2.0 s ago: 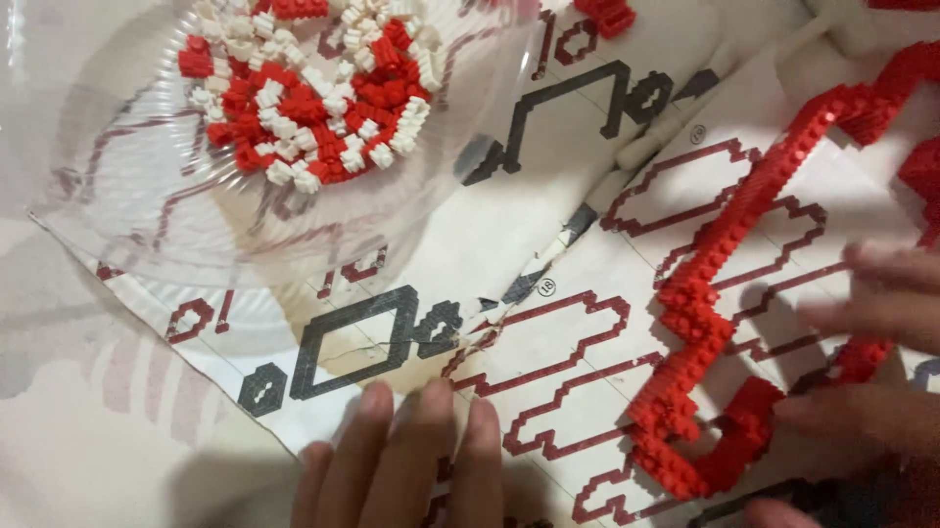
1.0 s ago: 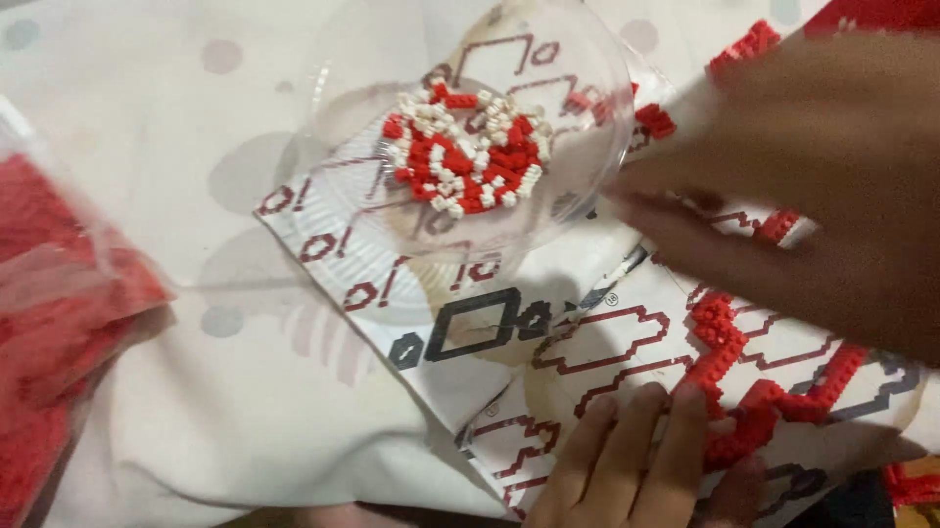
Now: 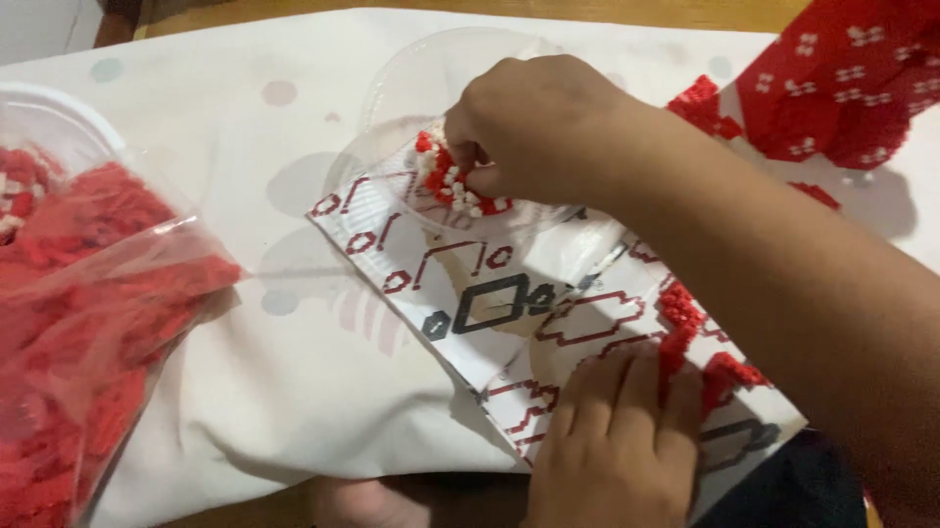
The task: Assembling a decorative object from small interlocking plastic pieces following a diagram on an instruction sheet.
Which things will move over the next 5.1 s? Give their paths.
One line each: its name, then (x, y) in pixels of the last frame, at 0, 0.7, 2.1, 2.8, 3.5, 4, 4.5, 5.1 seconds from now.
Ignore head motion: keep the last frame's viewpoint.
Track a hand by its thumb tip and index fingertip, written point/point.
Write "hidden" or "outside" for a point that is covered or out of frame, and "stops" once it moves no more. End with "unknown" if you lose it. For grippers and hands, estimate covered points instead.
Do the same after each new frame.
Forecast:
red interlocking brick outline frame: (680, 308) (702, 315) (693, 318) (690, 319) (688, 324) stops
small red plastic brick: hidden (772, 377) (701, 409) hidden hidden hidden hidden hidden
left hand: (711, 385)/(692, 366) (702, 431)/(706, 371) (705, 420)/(693, 391) (693, 395)/(687, 386) (694, 400)/(691, 391) unknown
right hand: (485, 171)/(486, 170) (780, 393)/(795, 370) (712, 411)/(709, 410) (708, 396)/(697, 408) (706, 389)/(696, 409) (697, 391)/(697, 412) (696, 397)/(692, 417) (711, 391)/(691, 415)

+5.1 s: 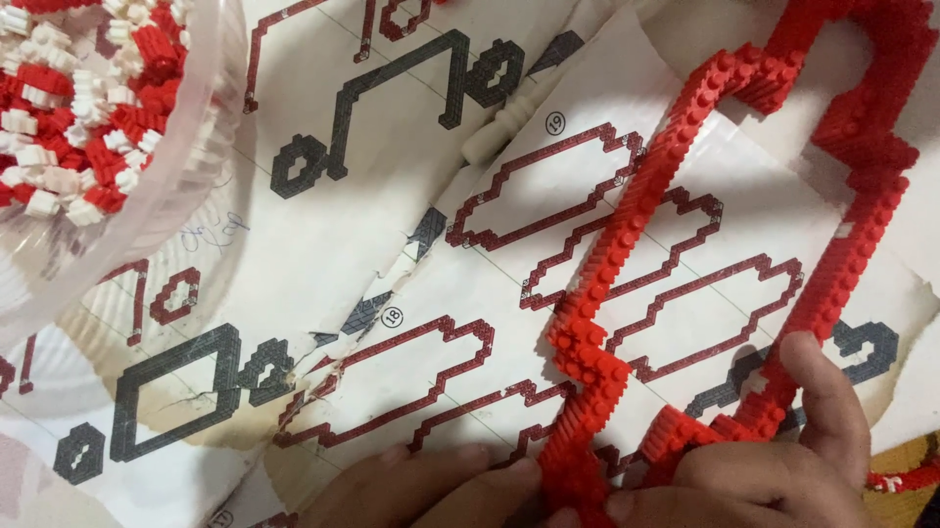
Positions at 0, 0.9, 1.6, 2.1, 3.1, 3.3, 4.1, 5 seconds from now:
red interlocking brick outline frame: (585, 349) (583, 346) (585, 342) (586, 353) (656, 493) (652, 497) (661, 500) (612, 497)
left hand: (565, 501)/(536, 469) (566, 509)/(543, 474) (565, 495)/(536, 467) (574, 505)/(531, 464) outside outside/(588, 527) outside/(580, 511) outside/(560, 526)
right hand: (633, 457)/(597, 499) (612, 452)/(611, 492) (623, 453)/(607, 510) (615, 469)/(617, 514) outside/(621, 516) outside/(622, 505) outside/(628, 499) outside/(628, 509)

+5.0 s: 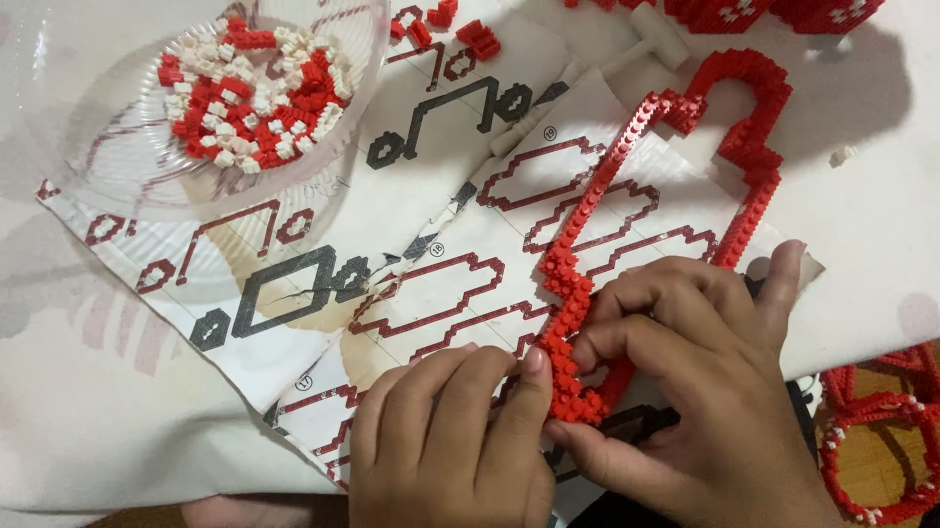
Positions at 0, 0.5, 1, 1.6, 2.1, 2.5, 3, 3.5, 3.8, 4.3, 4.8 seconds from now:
red interlocking brick outline frame: (566, 274) (556, 269) (540, 262) (545, 277) (531, 291) (527, 286) (524, 272) (518, 274) (542, 261) (522, 264) (511, 262)
left hand: (521, 388)/(542, 367) (509, 395)/(539, 361) (477, 443)/(463, 343) (501, 429)/(462, 343) (499, 483)/(425, 303) (564, 445)/(513, 340) (559, 429)/(503, 331) (542, 411)/(498, 344) (532, 460)/(487, 375) (509, 381)/(506, 359) (506, 475)/(504, 359)
right hand: (545, 414)/(591, 383) (552, 421)/(597, 376) (546, 430)/(598, 351) (544, 422)/(594, 356) (720, 452)/(715, 261) (560, 415)/(585, 321) (568, 393)/(584, 320) (573, 394)/(584, 315) (550, 411)/(577, 327) (553, 441)/(577, 345) (532, 390)/(559, 378)

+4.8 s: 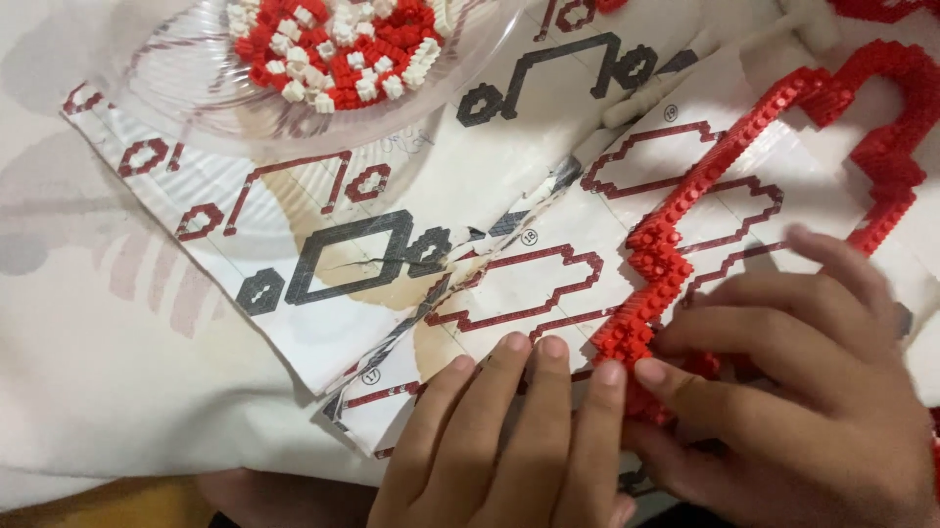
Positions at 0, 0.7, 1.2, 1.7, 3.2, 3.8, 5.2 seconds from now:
red interlocking brick outline frame: (658, 255) (653, 237) (650, 233) (650, 231) (655, 225) (648, 217) (665, 239)
left hand: (635, 508)/(610, 365) (529, 371)/(524, 337) (590, 472)/(520, 333) (580, 466)/(518, 333) (528, 355)/(527, 333) (533, 344)/(522, 327) (540, 345)/(524, 324)
right hand: (618, 399)/(652, 389) (616, 445)/(635, 350) (616, 435)/(635, 345) (621, 438)/(636, 341) (627, 417)/(665, 377) (619, 373)/(635, 332) (635, 419)/(659, 368)

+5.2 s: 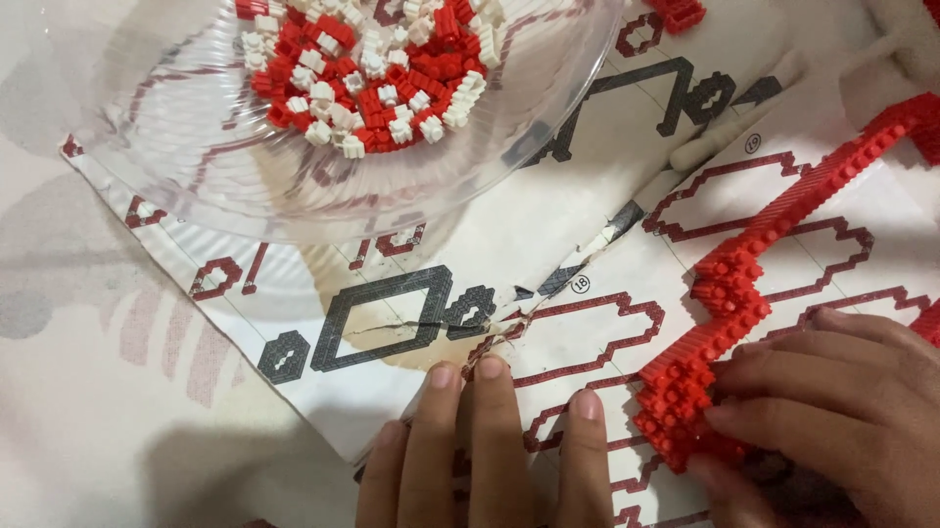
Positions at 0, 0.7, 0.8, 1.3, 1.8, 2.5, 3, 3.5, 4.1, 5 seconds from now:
left hand: (596, 420)/(580, 399) (604, 421)/(584, 401) (603, 419)/(584, 399) (604, 420)/(584, 401) (602, 427)/(586, 399) (599, 427)/(584, 399) (602, 419)/(582, 398) (605, 445)/(577, 394) (608, 448)/(582, 398) (604, 429)/(581, 401)
right hand: (685, 475)/(714, 422) (683, 475)/(744, 445) (677, 468)/(727, 427) (683, 463)/(721, 368) (682, 451)/(716, 363) (683, 454)/(714, 374) (686, 457)/(718, 367) (687, 459)/(721, 363) (690, 457)/(709, 355) (683, 445)/(695, 383)

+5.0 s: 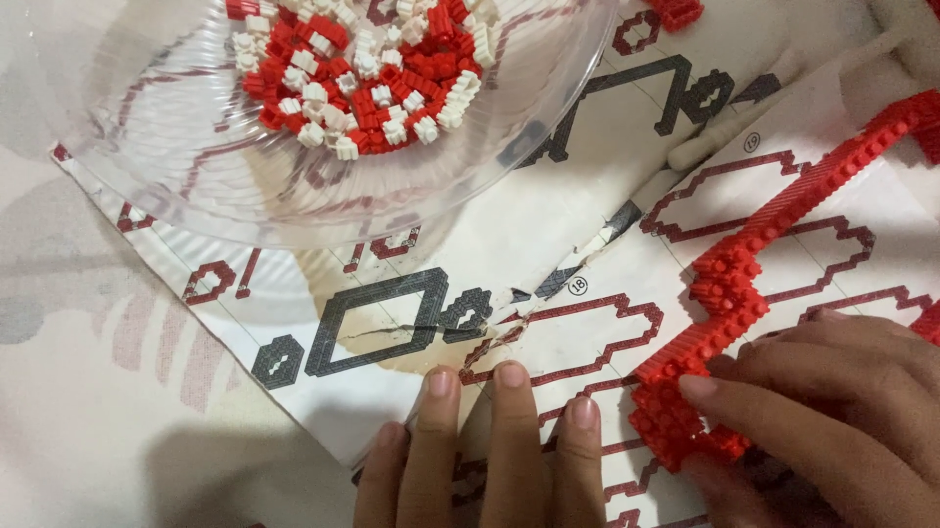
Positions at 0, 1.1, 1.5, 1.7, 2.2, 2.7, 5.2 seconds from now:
red interlocking brick outline frame: (727, 283) (730, 281) (737, 277) (743, 276) (751, 279) (745, 276) (756, 279)
left hand: (601, 433)/(578, 405) (597, 433)/(581, 404) (592, 432)/(578, 405) (603, 447)/(579, 411) (606, 448)/(576, 417) (606, 458)/(576, 417) unknown
right hand: (681, 448)/(693, 385) (684, 443)/(679, 396) (683, 441)/(684, 406) (685, 455)/(692, 418) (682, 458)/(704, 423) (681, 461)/(699, 424) unknown

